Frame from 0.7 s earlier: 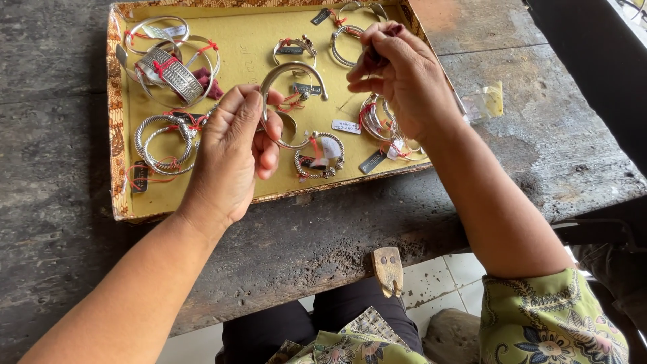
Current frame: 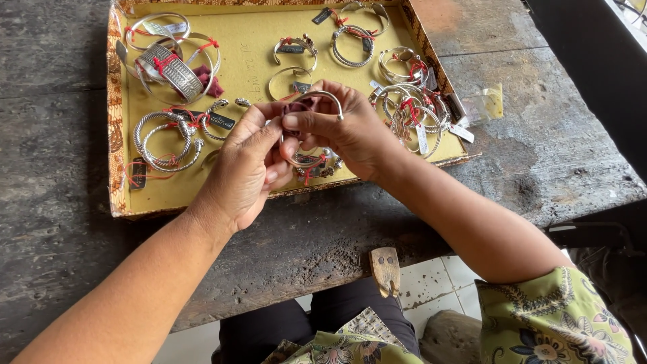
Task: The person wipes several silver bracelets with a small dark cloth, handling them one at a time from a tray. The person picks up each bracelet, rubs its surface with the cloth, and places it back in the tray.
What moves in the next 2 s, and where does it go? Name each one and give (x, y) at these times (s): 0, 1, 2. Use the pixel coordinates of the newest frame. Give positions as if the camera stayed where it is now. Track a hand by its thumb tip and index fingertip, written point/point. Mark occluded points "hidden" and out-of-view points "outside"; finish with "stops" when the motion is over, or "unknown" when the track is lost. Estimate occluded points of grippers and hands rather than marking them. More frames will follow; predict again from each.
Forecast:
open silver cuff bracelet: (309, 126) (302, 131) (295, 129)
small dark maroon cloth: (297, 113) (297, 109) (304, 95)
left hand: (282, 120)/(289, 113) (300, 133)/(303, 150) (301, 146)/(309, 162)
right hand: (289, 126)/(293, 110) (288, 123)/(287, 106) (304, 88)/(296, 89)

